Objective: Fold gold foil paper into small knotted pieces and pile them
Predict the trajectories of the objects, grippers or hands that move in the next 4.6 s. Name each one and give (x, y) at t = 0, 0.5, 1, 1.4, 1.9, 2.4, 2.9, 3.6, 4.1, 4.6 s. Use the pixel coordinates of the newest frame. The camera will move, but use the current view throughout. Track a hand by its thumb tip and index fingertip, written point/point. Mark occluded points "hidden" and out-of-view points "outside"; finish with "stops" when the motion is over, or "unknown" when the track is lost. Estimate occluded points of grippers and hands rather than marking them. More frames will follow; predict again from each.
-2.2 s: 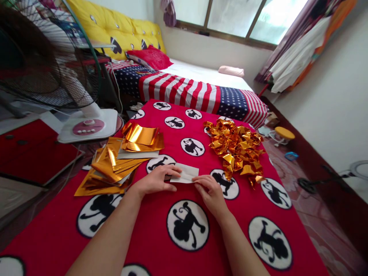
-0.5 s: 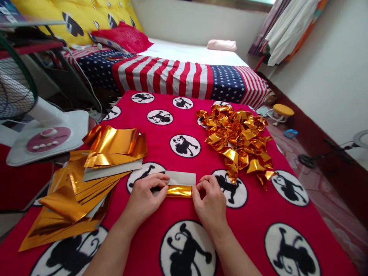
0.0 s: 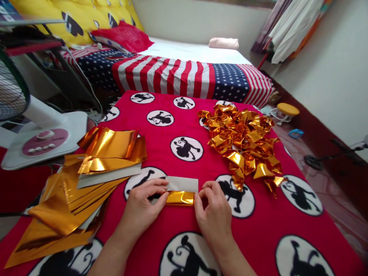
left hand: (166, 192)/(168, 195) (164, 191)/(164, 198) (163, 190)/(164, 195) (163, 189)/(164, 196) (162, 189)/(163, 195) (164, 190)/(171, 191) (176, 191)/(172, 191) (176, 192)/(172, 191) (170, 190)/(171, 193) (175, 192)/(172, 193)
right hand: (200, 194)/(200, 200) (199, 193)/(199, 200) (200, 192)/(200, 200) (200, 193)/(200, 198) (200, 194)/(200, 197) (201, 195)/(198, 195) (200, 195)/(197, 195) (199, 204)/(195, 201) (146, 230)/(168, 188) (168, 236)/(189, 194)

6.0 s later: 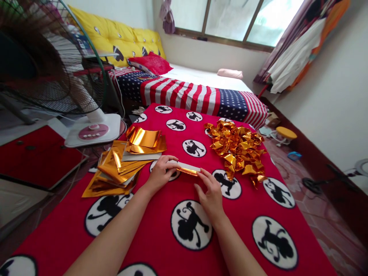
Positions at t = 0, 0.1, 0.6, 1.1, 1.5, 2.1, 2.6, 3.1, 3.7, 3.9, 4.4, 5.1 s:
gold foil paper sheet with grey back: (187, 169) (188, 170) (192, 178) (189, 181) (191, 183) (189, 188) (189, 186) (187, 183) (195, 169) (188, 173) (188, 176) (191, 178)
left hand: (176, 168)/(182, 168) (178, 167)/(182, 168) (183, 167)/(184, 165) (184, 171)/(184, 171) (189, 175)/(189, 177) (183, 172)/(184, 177) (190, 180)/(187, 175) (182, 172)/(181, 180) (181, 172)/(177, 157) (187, 178)/(189, 166) (183, 175)/(187, 174) (187, 184)/(191, 187)
right hand: (197, 183)/(196, 172) (200, 178)/(198, 173) (205, 171)/(207, 169) (200, 175)/(202, 171) (192, 176)/(191, 178) (198, 178)/(199, 183) (198, 177)/(198, 180) unknown

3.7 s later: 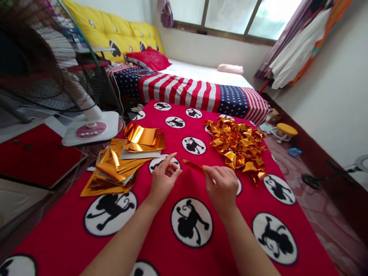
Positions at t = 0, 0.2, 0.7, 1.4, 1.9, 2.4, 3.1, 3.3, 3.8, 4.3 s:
gold foil paper sheet with grey back: (194, 166) (188, 170) (188, 174) (190, 176) (190, 180) (189, 177) (192, 175) (192, 174) (187, 176) (187, 179)
left hand: (181, 170)/(176, 154) (187, 176)/(189, 163) (183, 172)/(186, 172) (187, 182)/(191, 185) (188, 185)/(191, 188) (188, 184)/(191, 186) (181, 182)/(192, 183) (185, 181)/(192, 182) (186, 186)/(189, 187) (183, 189)/(187, 192)
right hand: (206, 171)/(202, 168) (198, 177)/(192, 173) (189, 185)/(184, 188) (194, 175)/(190, 174) (183, 164)/(187, 166) (187, 161)/(191, 164) (195, 190)/(191, 185) (194, 189)/(190, 184) (191, 188)/(187, 188) (192, 193)/(190, 194)

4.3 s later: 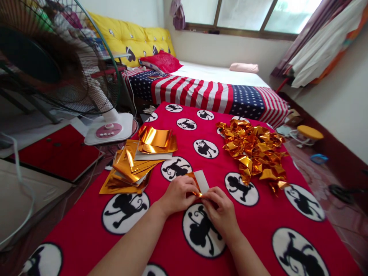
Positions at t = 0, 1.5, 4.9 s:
electric table fan with white base: (78, 81) (78, 81) (75, 69)
left hand: (195, 194)/(200, 197) (195, 193)/(197, 189) (125, 121)/(125, 118)

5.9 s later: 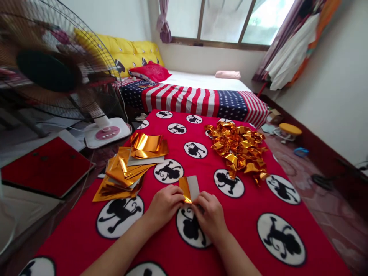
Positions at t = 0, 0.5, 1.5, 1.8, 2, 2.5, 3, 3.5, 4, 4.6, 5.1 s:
left hand: (184, 201)/(187, 201) (184, 197)/(187, 197) (185, 201)/(187, 202) (186, 199)/(186, 202) (186, 198)/(185, 201) (186, 194)/(185, 197) (187, 194)/(184, 197) (187, 194)/(185, 196) (186, 193)/(184, 197) (186, 194)/(185, 196) (183, 194)/(185, 194)
right hand: (194, 202)/(195, 206) (192, 202)/(189, 191) (194, 206)/(194, 206) (194, 205)/(194, 208) (194, 204)/(194, 208) (195, 202)/(195, 207) (194, 203)/(195, 208) (194, 203)/(194, 208) (194, 203)/(195, 208) (193, 204)/(190, 203) (192, 205)/(191, 207)

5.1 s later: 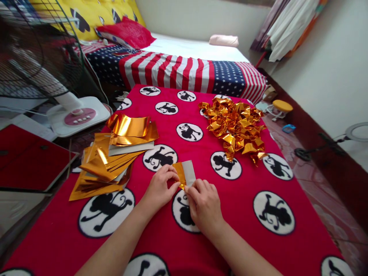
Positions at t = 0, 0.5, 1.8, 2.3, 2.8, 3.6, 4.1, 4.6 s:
gold foil paper sheet with grey back: (185, 175) (184, 175) (188, 163) (188, 165) (188, 164) (192, 163) stops
left hand: (178, 181)/(180, 182) (176, 182)/(183, 185) (181, 167)/(184, 169) (185, 173)/(186, 169) (184, 171)/(187, 172) stops
right hand: (188, 192)/(187, 194) (188, 193)/(183, 192) (188, 178)/(189, 178) (195, 174)/(194, 175) (199, 176)/(195, 171) (193, 174)/(190, 176) (192, 172)/(192, 172) (193, 171)/(192, 171)

